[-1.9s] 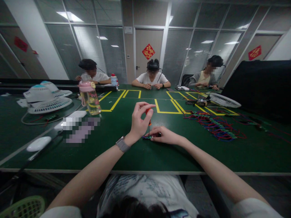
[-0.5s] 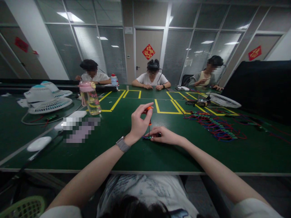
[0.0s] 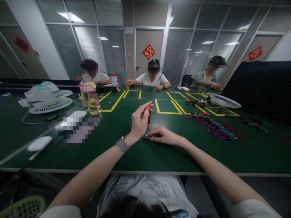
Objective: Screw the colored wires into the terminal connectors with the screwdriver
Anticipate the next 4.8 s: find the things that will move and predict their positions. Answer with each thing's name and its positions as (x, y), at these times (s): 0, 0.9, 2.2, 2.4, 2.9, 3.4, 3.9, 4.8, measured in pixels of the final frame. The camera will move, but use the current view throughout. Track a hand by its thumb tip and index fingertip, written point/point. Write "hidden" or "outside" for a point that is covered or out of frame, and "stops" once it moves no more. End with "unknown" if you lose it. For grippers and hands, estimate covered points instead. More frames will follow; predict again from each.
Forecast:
left hand: (148, 109)/(153, 102) (152, 110)/(156, 108) (152, 110)/(156, 107) (148, 109)/(154, 103) (149, 110)/(156, 105) (153, 111)/(156, 107) (155, 112)/(155, 107) (149, 109)/(153, 102)

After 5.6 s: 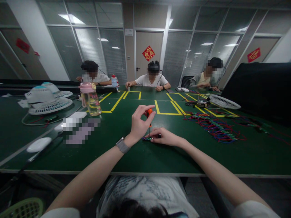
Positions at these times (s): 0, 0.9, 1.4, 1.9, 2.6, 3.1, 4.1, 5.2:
orange and black screwdriver: (150, 122) (148, 122) (149, 122) (150, 122) (150, 121) (146, 119) (139, 110) (141, 129)
left hand: (154, 113)/(155, 107) (148, 110)/(153, 104) (148, 110)/(155, 105) (151, 112)/(156, 107) (152, 111)/(154, 104) (148, 109)/(147, 104) (139, 100)/(143, 98) (150, 137)/(149, 134)
right hand: (151, 141)/(145, 138) (151, 141)/(145, 138) (151, 141)/(145, 138) (151, 142)/(145, 138) (152, 139)/(152, 137) (152, 139)/(151, 138) (151, 138)/(148, 139) (154, 134)/(152, 136)

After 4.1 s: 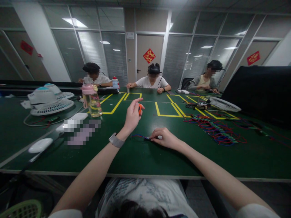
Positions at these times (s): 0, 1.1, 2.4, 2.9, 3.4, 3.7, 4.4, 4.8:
orange and black screwdriver: (140, 111) (142, 131) (136, 114) (138, 115) stops
terminal connector with colored wires: (146, 138) (151, 135) (162, 141) (228, 150) stops
left hand: (140, 102)/(144, 100) (150, 139)/(149, 135) (148, 111)/(145, 116) (149, 113)/(147, 117) stops
right hand: (151, 140)/(149, 141) (154, 136)/(152, 138) (168, 141)/(167, 143) (235, 154)/(232, 152) (236, 152)/(234, 150) (237, 155)/(234, 152) (237, 154)/(233, 152) (235, 154)/(232, 153)

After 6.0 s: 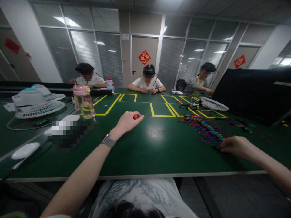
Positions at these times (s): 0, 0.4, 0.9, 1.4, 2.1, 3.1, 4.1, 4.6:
terminal connector with colored wires: (218, 147) (217, 147) (222, 146) (224, 144) (222, 142) (222, 142) (223, 142) hidden
right hand: (221, 148)/(221, 150) (221, 149)/(217, 148) (229, 147)/(224, 146) (232, 147)/(228, 145) (225, 145)/(225, 144) (225, 143)/(228, 135) (227, 121)/(225, 119) (190, 116)/(185, 114)

